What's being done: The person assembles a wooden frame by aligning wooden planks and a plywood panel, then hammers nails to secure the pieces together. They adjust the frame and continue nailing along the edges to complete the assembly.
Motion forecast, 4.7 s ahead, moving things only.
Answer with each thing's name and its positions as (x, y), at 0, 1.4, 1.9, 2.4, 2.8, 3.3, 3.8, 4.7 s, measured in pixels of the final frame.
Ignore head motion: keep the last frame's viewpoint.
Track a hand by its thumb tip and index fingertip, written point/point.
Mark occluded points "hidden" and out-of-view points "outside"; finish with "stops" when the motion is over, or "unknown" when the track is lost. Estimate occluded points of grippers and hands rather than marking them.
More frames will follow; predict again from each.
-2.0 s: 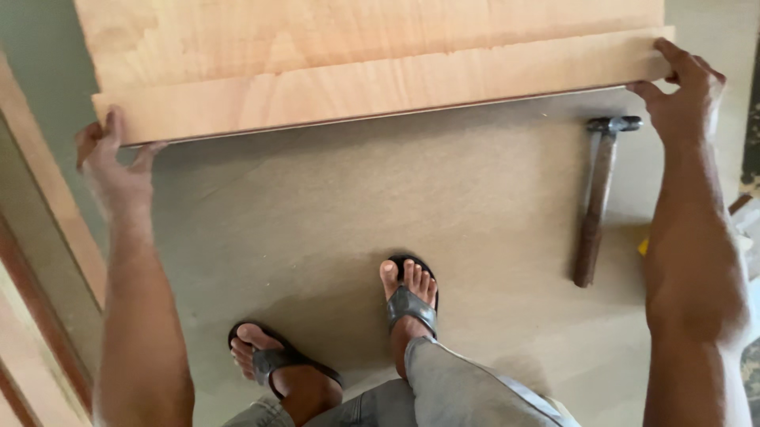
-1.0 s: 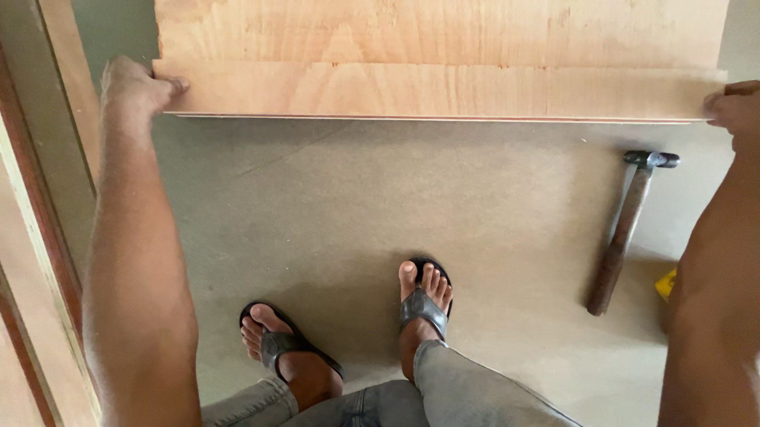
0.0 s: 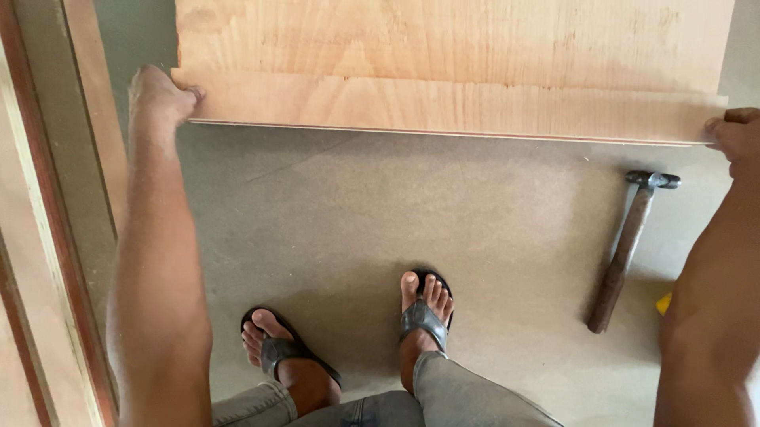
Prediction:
narrow plywood strip: (449, 108) (458, 204) (418, 245) (440, 196) (450, 170) (448, 167) (441, 135) (426, 110)
wide plywood panel: (451, 39) (461, 102) (406, 170) (428, 99) (433, 58) (444, 53) (426, 24) (415, 16)
left hand: (205, 90)/(184, 91) (198, 135)/(192, 145) (176, 190)/(165, 192) (168, 134)/(168, 139) (141, 89)/(164, 123) (136, 69)/(144, 104) (99, 37)/(88, 35) outside
right hand: (710, 119)/(719, 113) (367, 156)/(386, 120) unknown

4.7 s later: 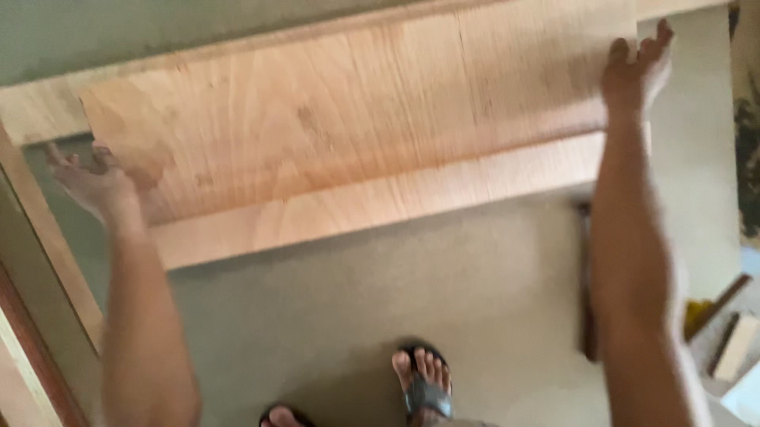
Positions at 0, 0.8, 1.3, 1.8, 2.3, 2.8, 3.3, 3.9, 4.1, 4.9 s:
narrow plywood strip: (410, 197) (410, 197) (410, 197) (422, 201) (450, 260) (480, 260) (404, 294) stops
wide plywood panel: (374, 109) (362, 103) (377, 129) stops
ball-peen hammer: (589, 279) (589, 279) (589, 279) (628, 328) outside outside outside outside outside outside
handful of nails: hidden hidden hidden hidden hidden hidden outside outside outside (541, 386)
left hand: (101, 151)/(47, 144) (101, 135)/(89, 130) (241, 109)/(221, 79) (440, 218)/(443, 173) (515, 291)/(545, 246) (503, 279)/(524, 242) (548, 345)/(578, 329) (540, 365)/(549, 347) (525, 355)/(525, 346) (515, 294)/(533, 270)
right hand: (622, 54)/(670, 22) (591, 10)/(598, 7) (544, 56)/(582, 34) (595, 328)/(623, 310) (615, 426)/(640, 424) outside outside outside outside/(550, 423) (578, 384)/(597, 382)

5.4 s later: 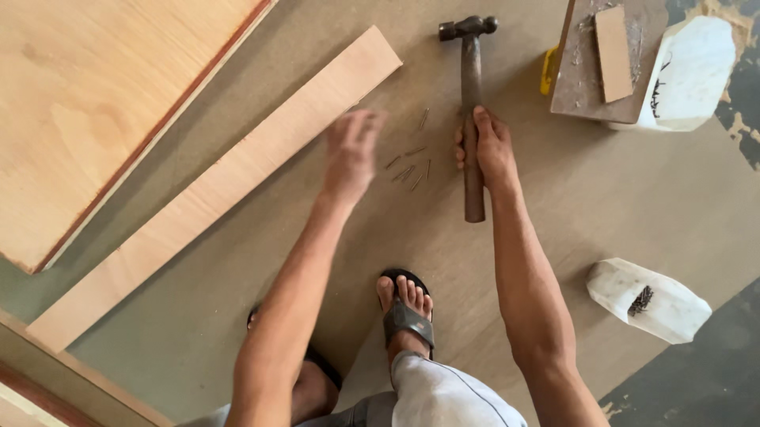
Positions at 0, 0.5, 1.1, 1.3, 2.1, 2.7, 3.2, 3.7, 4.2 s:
narrow plywood strip: (223, 186) (223, 186) (223, 186) (223, 186) (223, 186) (223, 186) (223, 186) (223, 186) (251, 170)
ball-peen hammer: (471, 116) (461, 103) (448, 78) (443, 70) (407, 45) (433, 43) (477, 53) (436, 79) (438, 104)
single nail: (424, 119) (408, 111) (361, 35) (358, 27) (349, 14) (338, 21) stops
left hand: (366, 128)/(380, 108) (405, 114)/(406, 108) (366, 53)/(363, 48) (366, 52)/(363, 46) (368, 50)/(365, 46) (364, 72)/(355, 51) (364, 118)/(351, 88) (356, 125)/(348, 89) (367, 102)/(381, 61)
right hand: (479, 107)/(462, 116) (455, 100)/(445, 106) (443, 96)/(434, 95) (446, 102)/(436, 89) (433, 117)/(450, 113) (449, 118)/(465, 106) (463, 119)/(477, 113) (443, 124)/(457, 113) (444, 127)/(455, 128)

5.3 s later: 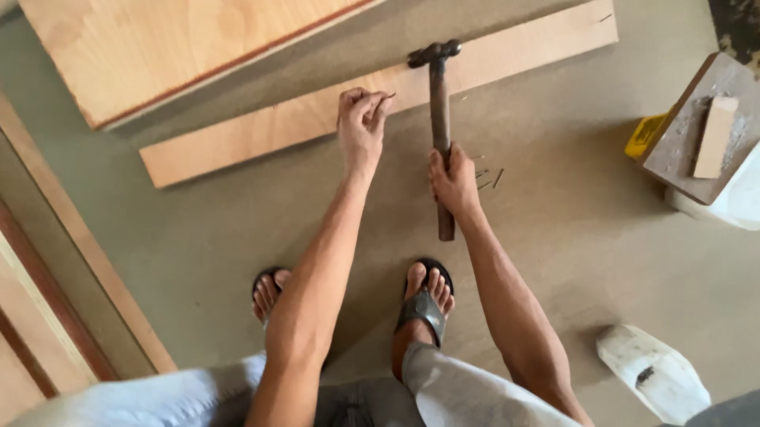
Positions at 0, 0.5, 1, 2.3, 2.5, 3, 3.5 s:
ball-peen hammer: (441, 136) (435, 140) (436, 137) (438, 124) (433, 117) (463, 129) (545, 137)
single nail: (388, 96) (377, 99) (379, 97) (382, 95) (380, 93) (388, 93) (462, 68)
left hand: (387, 104)/(386, 100) (375, 95)/(373, 93) (378, 95)/(376, 92) (377, 96)/(374, 95) (379, 95)/(374, 94) (386, 95)/(383, 94) (467, 151)/(463, 151)
right hand: (431, 154)/(436, 163) (424, 158)/(430, 166) (427, 155)/(433, 163) (438, 165)/(455, 160) (441, 166)/(458, 163) (462, 162)/(476, 163) (528, 155)/(531, 167)

